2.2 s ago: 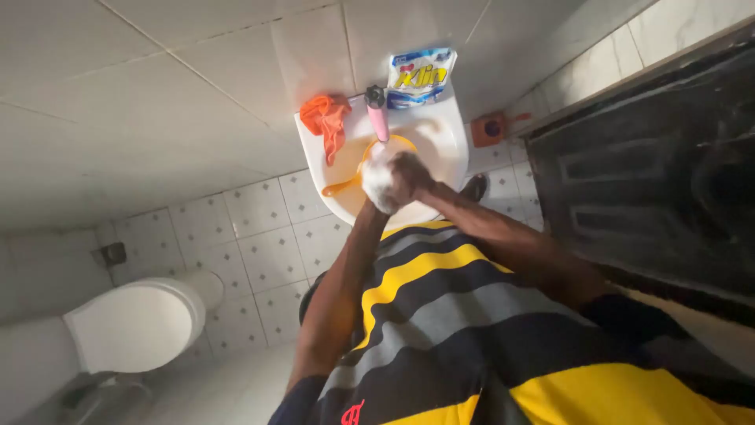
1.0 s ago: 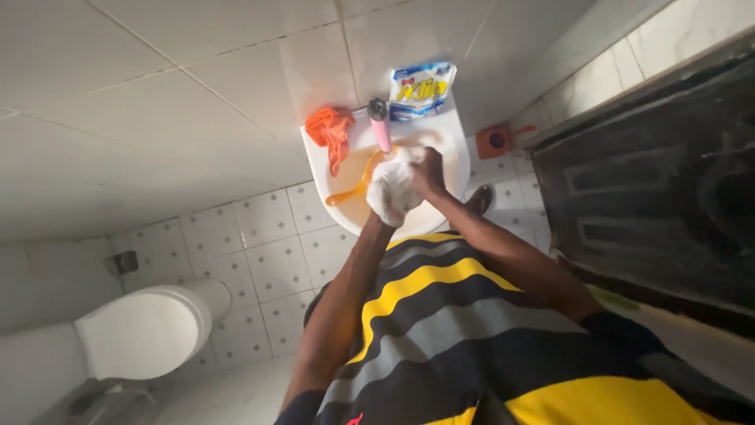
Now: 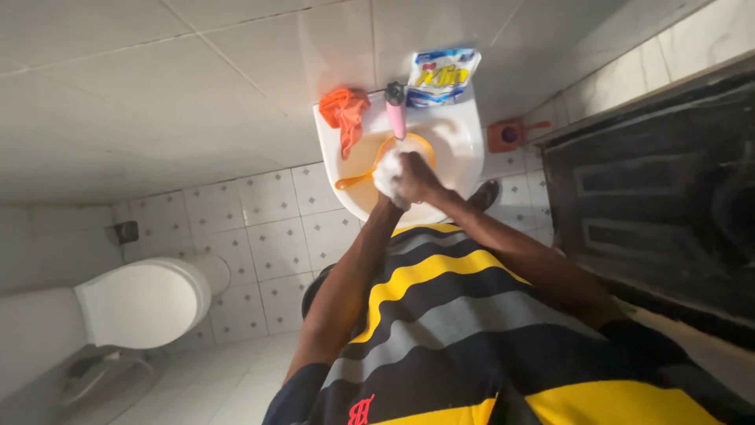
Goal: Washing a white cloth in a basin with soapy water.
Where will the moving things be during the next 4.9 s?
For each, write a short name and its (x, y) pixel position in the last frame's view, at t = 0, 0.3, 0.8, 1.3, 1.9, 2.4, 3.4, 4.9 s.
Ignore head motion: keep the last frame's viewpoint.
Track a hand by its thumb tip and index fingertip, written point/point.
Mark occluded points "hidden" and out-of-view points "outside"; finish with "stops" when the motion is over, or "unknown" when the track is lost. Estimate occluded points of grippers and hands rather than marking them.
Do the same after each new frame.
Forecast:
white cloth: (392, 172) (406, 170) (412, 164) (414, 163) (413, 168) (387, 171) (411, 157) (395, 169)
left hand: (397, 155)/(406, 153) (405, 161)/(414, 154) (390, 162)/(413, 151) (398, 145)/(424, 145) (422, 152)/(429, 147) (406, 156)/(413, 152) (389, 143)/(397, 141) (402, 149)/(406, 148)
right hand: (392, 179)/(389, 172) (412, 165)/(418, 158) (420, 152)/(428, 135) (425, 150)/(426, 143) (420, 162)/(427, 148) (392, 184)/(387, 169) (411, 143)/(410, 142) (404, 183)/(400, 167)

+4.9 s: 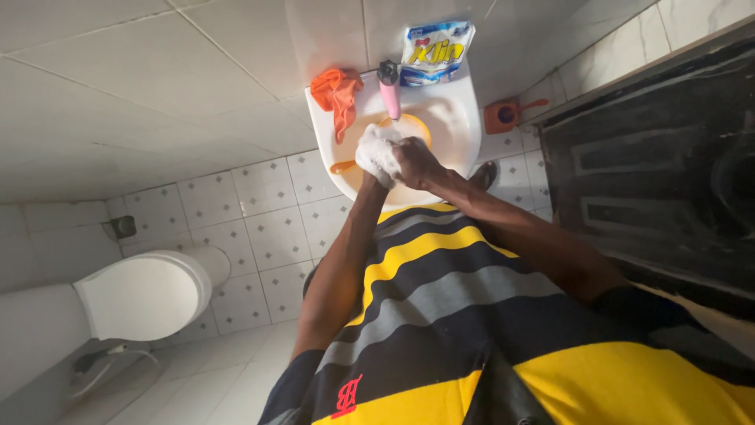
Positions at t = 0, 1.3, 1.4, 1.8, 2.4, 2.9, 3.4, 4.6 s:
white cloth: (383, 153) (397, 151) (390, 153) (407, 146) (404, 146) (400, 146) (405, 142) (390, 156)
right hand: (393, 167)/(389, 150) (407, 142)/(401, 134) (399, 155)/(392, 137) (414, 130)/(409, 139) (410, 120)/(407, 117) (407, 133)/(409, 126) (412, 119)/(410, 124) (393, 166)/(386, 145)

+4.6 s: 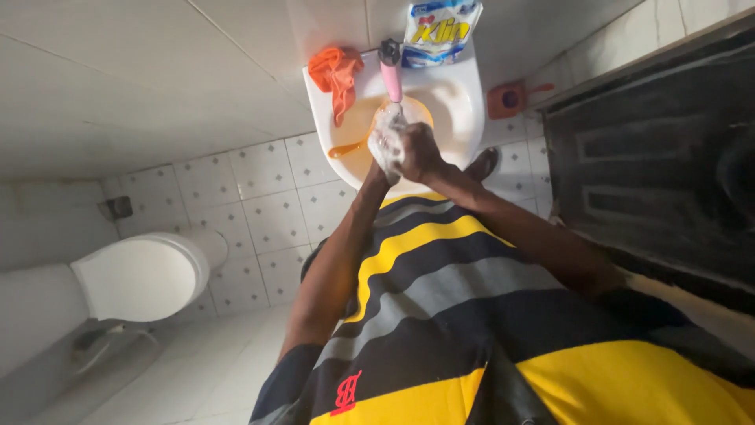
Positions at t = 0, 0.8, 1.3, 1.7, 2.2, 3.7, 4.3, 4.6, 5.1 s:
white cloth: (392, 141) (413, 124) (392, 133) (393, 130) (392, 138) (389, 134) (400, 124) (402, 115) (416, 94)
left hand: (398, 125)/(402, 114) (404, 110)/(410, 105) (399, 118)/(399, 104) (399, 110)/(402, 109) (360, 106)/(367, 113) (387, 110)/(394, 99) (354, 107)/(357, 100) (353, 126)/(340, 102) (363, 121)/(358, 101)
right hand: (395, 151)/(389, 129) (422, 113)/(430, 88) (389, 137)/(391, 116) (396, 133)/(397, 114) (419, 142)/(418, 125) (391, 139)/(393, 111) (436, 124)/(442, 95) (460, 111)/(467, 88) (494, 58)/(488, 50)

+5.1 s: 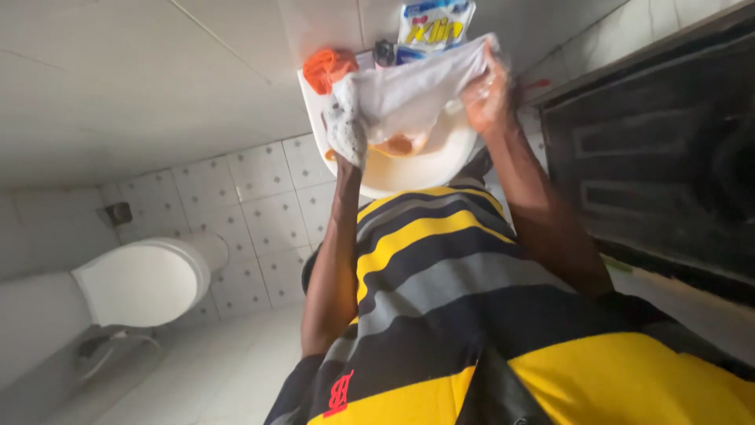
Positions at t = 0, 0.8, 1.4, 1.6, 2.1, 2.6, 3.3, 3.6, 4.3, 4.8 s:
white cloth: (408, 97) (386, 126) (397, 133) (408, 120) (380, 130) (415, 122) (388, 128) (400, 120) (391, 132) (400, 126)
left hand: (356, 125)/(351, 106) (399, 117)/(398, 112) (401, 126)/(397, 112) (390, 119)/(388, 109) (376, 102)/(386, 110) (403, 140)/(407, 134) (381, 116)/(388, 113) (396, 122)/(396, 131) (355, 100)/(365, 115) (409, 122)/(407, 121)
right hand: (484, 59)/(478, 51) (379, 126)/(378, 112) (398, 121)/(401, 107) (424, 89)/(431, 93) (386, 139)/(387, 120) (418, 79)/(423, 78) (387, 134)/(389, 120) (415, 100)/(416, 92) (400, 139)/(393, 123) (405, 98)/(418, 97)

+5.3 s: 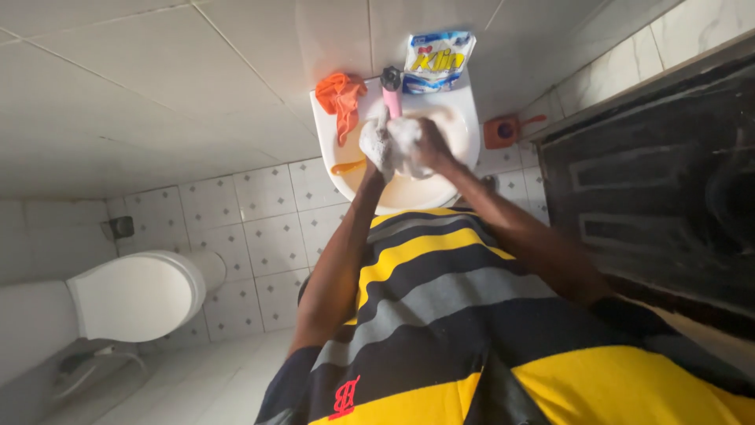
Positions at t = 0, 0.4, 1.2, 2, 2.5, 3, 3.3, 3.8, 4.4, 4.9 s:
left hand: (386, 113)/(396, 129) (380, 122)/(386, 118) (395, 130)/(391, 115) (409, 140)/(405, 128) (393, 120)/(394, 134) (386, 125)/(390, 126) (400, 128)/(397, 139) (418, 130)/(412, 142) (394, 115)/(398, 130) (405, 120)/(407, 125)
right hand: (396, 139)/(393, 133) (382, 161)/(382, 144) (387, 151)/(385, 139) (411, 137)/(417, 122) (434, 122)/(432, 117) (403, 136)/(410, 116) (438, 91)/(437, 87) (424, 130)/(426, 114) (396, 143)/(393, 138) (404, 145)/(399, 125)

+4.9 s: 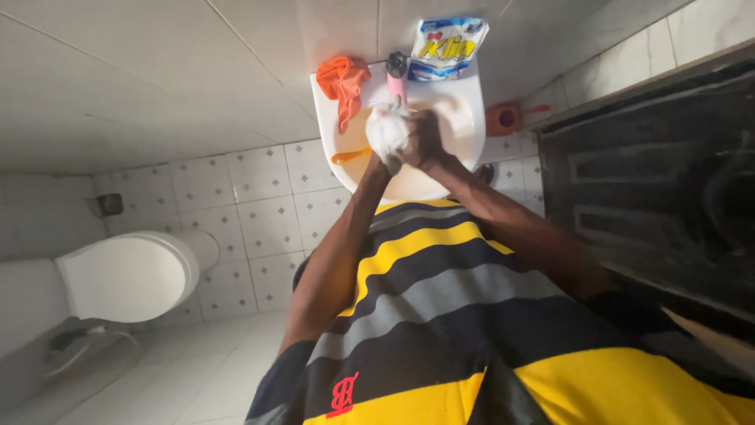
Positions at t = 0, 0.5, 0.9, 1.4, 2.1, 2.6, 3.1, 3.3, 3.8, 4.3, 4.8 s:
white cloth: (390, 130) (412, 131) (403, 130) (402, 122) (396, 130) (401, 129) (419, 132) (422, 138) (414, 135) (418, 126) (407, 139)
left hand: (406, 108)/(409, 113) (391, 104)/(395, 112) (413, 130)/(409, 112) (390, 104)/(397, 104) (405, 127)/(408, 121) (395, 113)/(399, 112) (392, 118)/(389, 133) (382, 124)/(377, 139) (331, 133)/(328, 128) (416, 129)/(410, 111) (396, 154)/(390, 144)
right hand: (404, 133)/(400, 112) (433, 99)/(428, 100) (408, 129)/(418, 114) (422, 119)/(436, 88) (385, 151)/(384, 139) (400, 132)/(405, 123) (473, 103)/(488, 93) (492, 116)/(496, 106) (509, 120)/(517, 107) (438, 123)/(437, 96) (414, 162)/(415, 150)

